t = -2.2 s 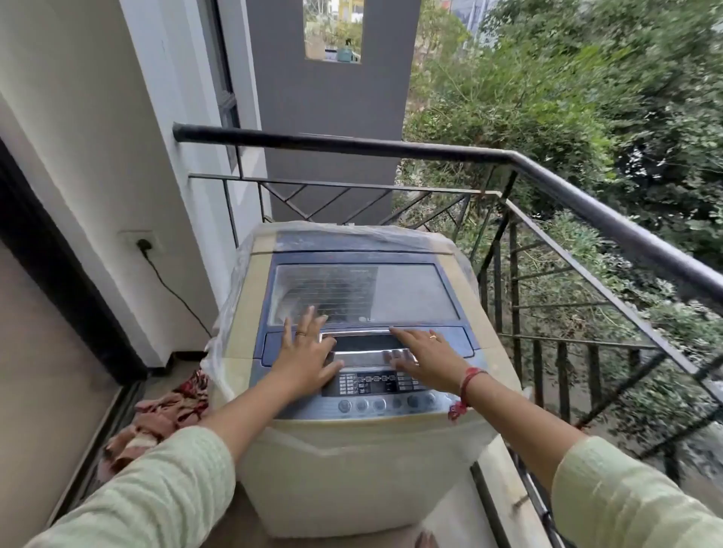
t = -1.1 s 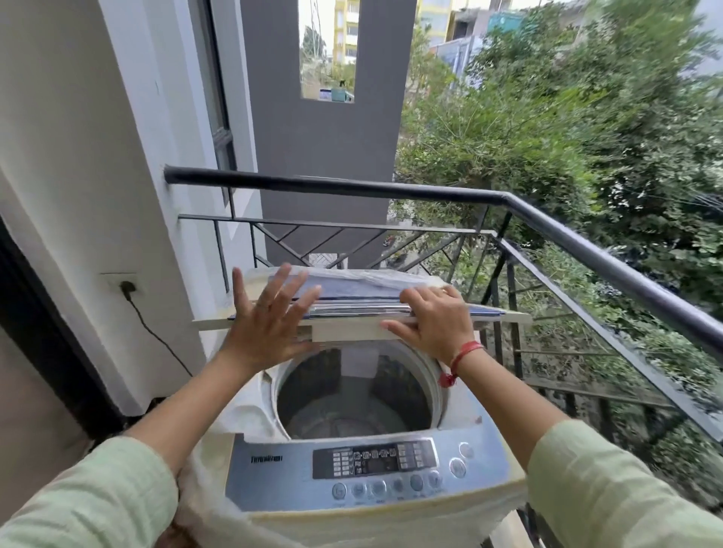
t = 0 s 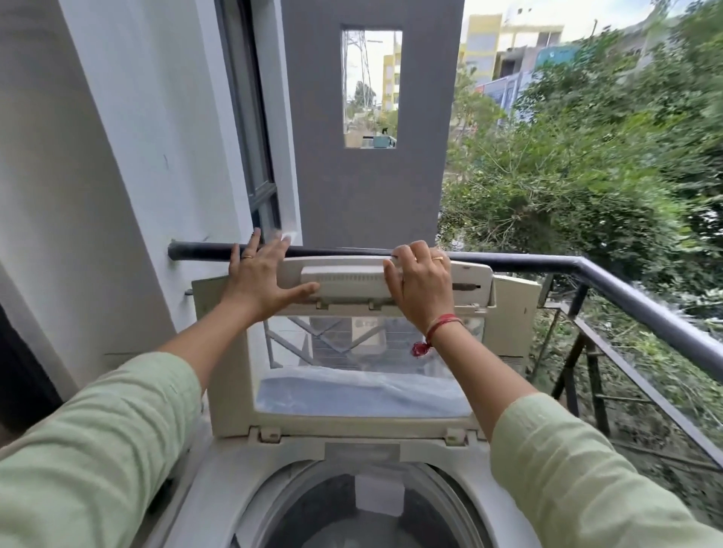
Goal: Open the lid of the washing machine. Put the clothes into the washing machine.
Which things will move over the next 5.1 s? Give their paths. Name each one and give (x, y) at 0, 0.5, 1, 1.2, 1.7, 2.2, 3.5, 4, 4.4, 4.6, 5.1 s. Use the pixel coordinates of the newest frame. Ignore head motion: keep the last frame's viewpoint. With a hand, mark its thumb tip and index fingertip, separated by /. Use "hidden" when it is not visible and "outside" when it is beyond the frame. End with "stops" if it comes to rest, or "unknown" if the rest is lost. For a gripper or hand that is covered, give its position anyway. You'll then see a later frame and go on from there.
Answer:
left hand: (320, 282)/(290, 234) (317, 291)/(283, 236) (322, 325)/(290, 269) (303, 319)/(275, 269) (229, 402)/(191, 346) outside outside outside outside outside outside
right hand: (390, 258)/(401, 263) (392, 263)/(402, 266) (385, 302)/(401, 275) (381, 308)/(398, 279) (306, 398)/(322, 350) outside outside outside outside outside outside

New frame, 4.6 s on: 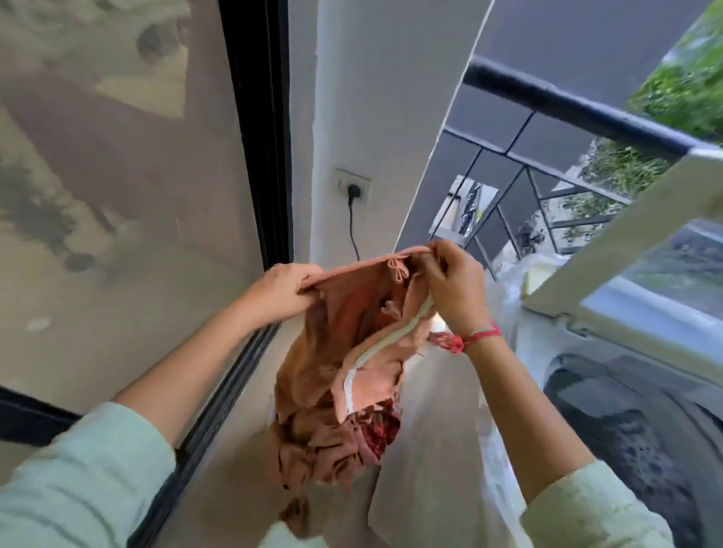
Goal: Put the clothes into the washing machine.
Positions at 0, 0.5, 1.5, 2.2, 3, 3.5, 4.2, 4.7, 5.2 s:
long peach-brown curtain: (345, 356) (436, 315) (363, 304) (418, 353) (388, 342) (413, 348) outside (600, 427) (469, 397)
left hand: (317, 294)/(326, 293) (408, 157)/(389, 144) (382, 147)/(371, 119) (501, 263)/(503, 189) (430, 213)/(425, 188) (476, 206)/(467, 190) (605, 413)/(570, 289) (574, 431)/(579, 361) (436, 420)/(431, 330)
right hand: (422, 255)/(419, 263) (592, 182)/(582, 193) (440, 289)/(431, 293) (519, 161)/(502, 182) (458, 309)/(503, 255) (473, 250)/(518, 170) outside outside (483, 349)/(509, 297)

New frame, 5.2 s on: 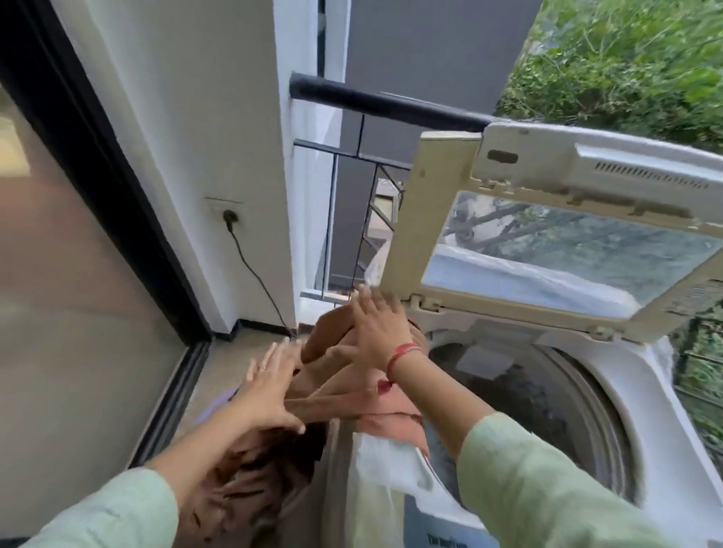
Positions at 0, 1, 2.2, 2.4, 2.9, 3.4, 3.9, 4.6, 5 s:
long peach-brown curtain: (333, 395) (336, 385) (340, 396) (334, 397) (452, 367) (329, 414) (340, 424) (320, 386) (349, 339)
left hand: (307, 426)/(294, 338) (317, 352)/(320, 352) (320, 397)/(315, 333) (331, 391)/(346, 376) (405, 368)/(418, 344) (245, 438)/(237, 402) (205, 494)/(198, 451) (237, 464)/(215, 408) (311, 369)/(303, 340)
right hand: (329, 346)/(354, 289) (367, 354)/(355, 340) (326, 380)/(346, 342) (342, 373)/(341, 366) (513, 371)/(504, 343) (366, 364)/(356, 352) (291, 465)/(289, 415) (260, 425)/(242, 418) (404, 321)/(367, 286)

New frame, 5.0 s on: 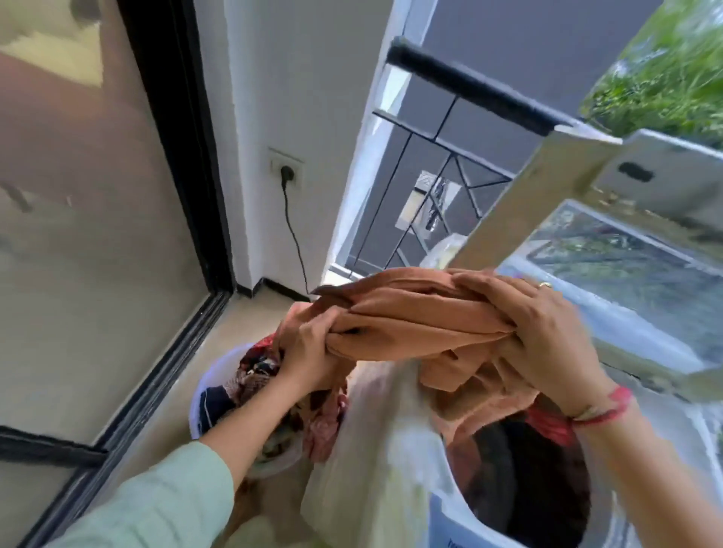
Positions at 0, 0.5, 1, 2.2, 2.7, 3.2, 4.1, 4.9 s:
long peach-brown curtain: (412, 328) (510, 398) (392, 398) (515, 491) (502, 429) stops
red and pink leaf-patterned cloth: (322, 412) (322, 412) (322, 412) (322, 412) (322, 412) (322, 412) (286, 345) (312, 289)
left hand: (357, 347)/(355, 316) (489, 414)/(506, 342) (332, 418)/(354, 319) (453, 472)/(449, 444) (401, 395)/(382, 361) (214, 385)/(204, 366) (240, 394)/(239, 372) (327, 331)/(331, 320)
right hand: (493, 324)/(455, 277) (628, 485)/(609, 425) (417, 407)/(398, 309) (594, 505)/(567, 466) (545, 421)/(530, 404) (311, 341)/(307, 325) (312, 370)/(307, 367) (385, 286)/(367, 269)

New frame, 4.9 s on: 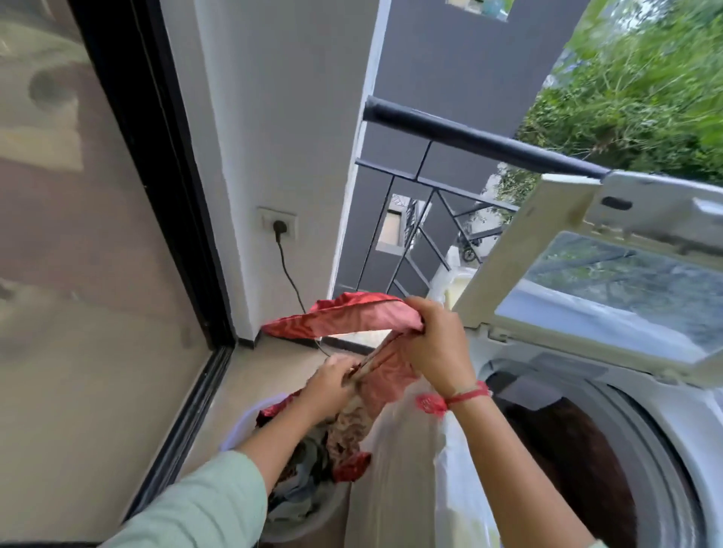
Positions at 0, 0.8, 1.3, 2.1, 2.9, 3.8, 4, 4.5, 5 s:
red and pink leaf-patterned cloth: (367, 362) (322, 413) (317, 380) (262, 355) (293, 395) (256, 417) (266, 427) (278, 419) (280, 429)
left hand: (358, 382)/(358, 369) (216, 458)/(216, 449) (297, 407)/(266, 357) (121, 233)/(92, 260) (269, 394)/(269, 317) (175, 431)/(194, 419) (197, 448)/(197, 449) (277, 463)/(291, 398) (264, 456)/(277, 439)
right hand: (417, 337)/(398, 323) (334, 376)/(326, 367) (342, 349)/(340, 355) (353, 373)/(342, 375) (333, 341)/(329, 351) (308, 433)/(330, 376) (308, 422)/(314, 382) (298, 443)/(291, 445) (334, 397)/(334, 404)

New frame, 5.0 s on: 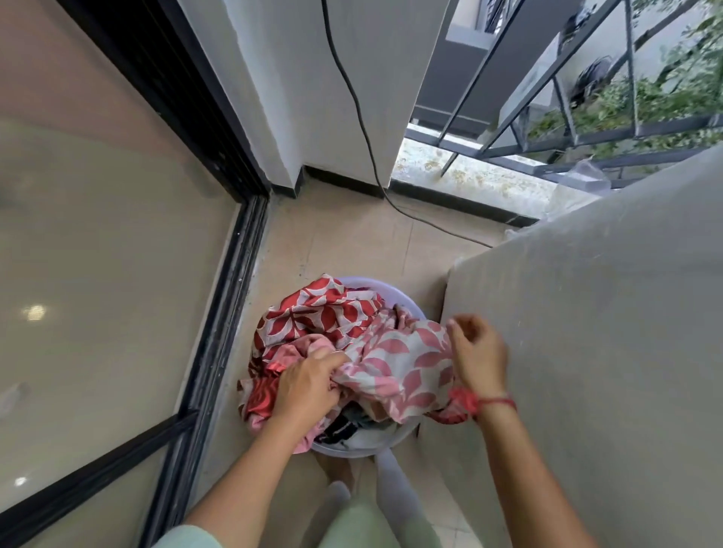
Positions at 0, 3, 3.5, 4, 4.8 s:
red and pink leaf-patterned cloth: (350, 356) (345, 367) (350, 379) (323, 398) (335, 386)
left hand: (328, 389)/(346, 365) (314, 293)/(328, 258) (300, 314)/(300, 279) (279, 338)/(279, 293) (279, 334)/(279, 288)
right hand: (439, 312)/(438, 321) (387, 303)/(387, 306) (374, 295)/(380, 308) (338, 354)/(345, 364) (317, 307)/(317, 305)

